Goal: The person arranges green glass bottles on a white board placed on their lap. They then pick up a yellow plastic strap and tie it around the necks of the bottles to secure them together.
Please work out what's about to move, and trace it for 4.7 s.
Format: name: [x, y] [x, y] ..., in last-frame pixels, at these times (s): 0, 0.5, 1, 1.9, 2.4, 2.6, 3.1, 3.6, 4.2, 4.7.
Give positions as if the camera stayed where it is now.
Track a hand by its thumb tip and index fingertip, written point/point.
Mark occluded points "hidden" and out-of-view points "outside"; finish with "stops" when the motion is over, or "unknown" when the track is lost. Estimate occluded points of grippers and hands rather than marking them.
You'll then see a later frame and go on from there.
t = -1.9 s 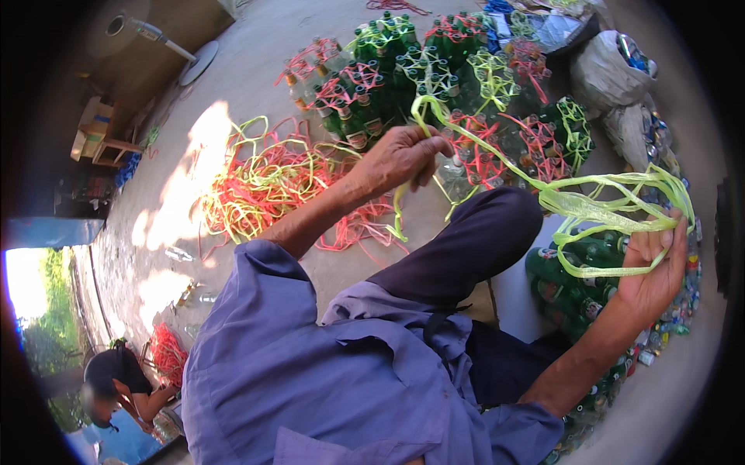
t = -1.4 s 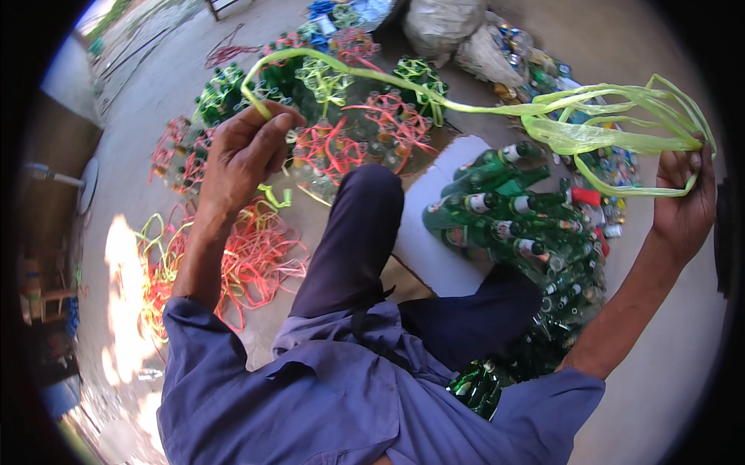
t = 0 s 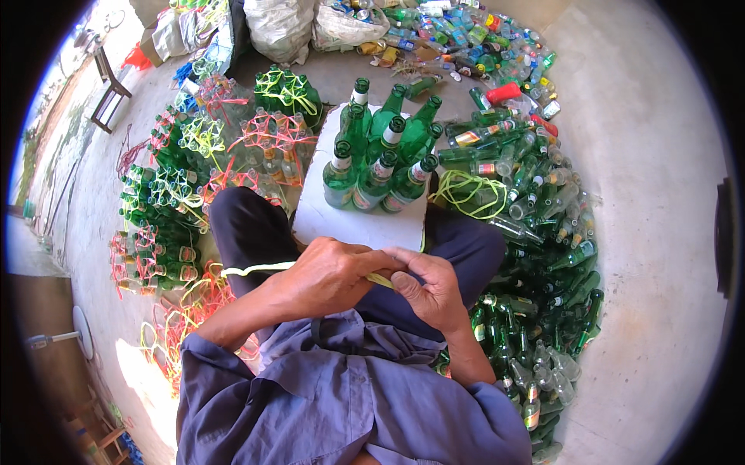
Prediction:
yellow-green plastic strap: [380, 280] [392, 217] [390, 95] [456, 164] [446, 171] [440, 174] [429, 211] [382, 221] [361, 230] [361, 228]
left hand: [373, 275]/[388, 267] [288, 227]/[289, 221] [281, 103]/[284, 108] [310, 134]/[309, 141] [306, 164]/[310, 172] [306, 173]/[310, 180] [316, 196]/[320, 202] [336, 217]/[339, 224] [342, 230]/[343, 235] [347, 227]/[345, 237]
right hand: [390, 281]/[391, 252] [485, 221]/[479, 218] [506, 132]/[498, 132] [429, 162]/[425, 165] [416, 179]/[409, 185] [416, 187]/[410, 197] [399, 222]/[393, 229] [357, 237]/[364, 247] [320, 255]/[322, 259] [340, 249]/[334, 251]

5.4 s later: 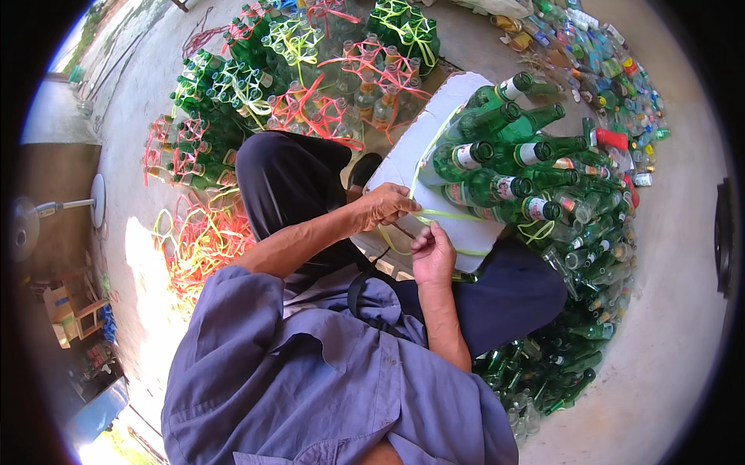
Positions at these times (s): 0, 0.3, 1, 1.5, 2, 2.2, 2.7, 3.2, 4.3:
yellow-green plastic strap: [440, 214] [439, 213] [432, 197] [433, 208] [431, 201] [428, 205] [416, 189] [422, 182] [406, 187]
left hand: [419, 208]/[412, 208] [414, 207]/[414, 205] [415, 204]/[412, 207] [411, 200]/[407, 205] [413, 204]/[406, 205] [413, 202]/[408, 201] [410, 167]/[410, 163] [413, 147]/[401, 146] [409, 153]/[413, 151]
right hand: [436, 222]/[432, 225] [432, 221]/[428, 213] [435, 208]/[432, 194] [428, 218]/[427, 204] [412, 207]/[413, 193] [410, 210]/[403, 209] [421, 202]/[414, 213] [429, 209]/[422, 222] [388, 216]/[386, 228]

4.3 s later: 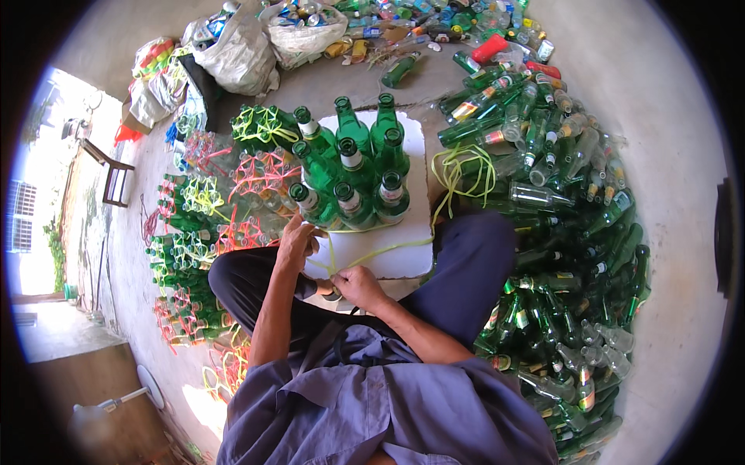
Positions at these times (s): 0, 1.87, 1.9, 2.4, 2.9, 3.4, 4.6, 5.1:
yellow-green plastic strap: [331, 246] [335, 230] [334, 230] [339, 230] [342, 229] [338, 229] [330, 231] [332, 232]
left hand: [313, 222]/[318, 217] [329, 227]/[327, 218] [328, 227]/[328, 218] [324, 213]/[317, 218] [323, 210]/[315, 216] [327, 226]/[327, 225] [328, 239]/[329, 243] [333, 240]/[330, 244]
right hand: [332, 277]/[341, 285] [332, 243]/[332, 247] [333, 241]/[333, 245] [349, 237]/[353, 246] [353, 236]/[358, 246] [352, 247]/[352, 258] [314, 281]/[319, 292] [328, 253]/[325, 252]

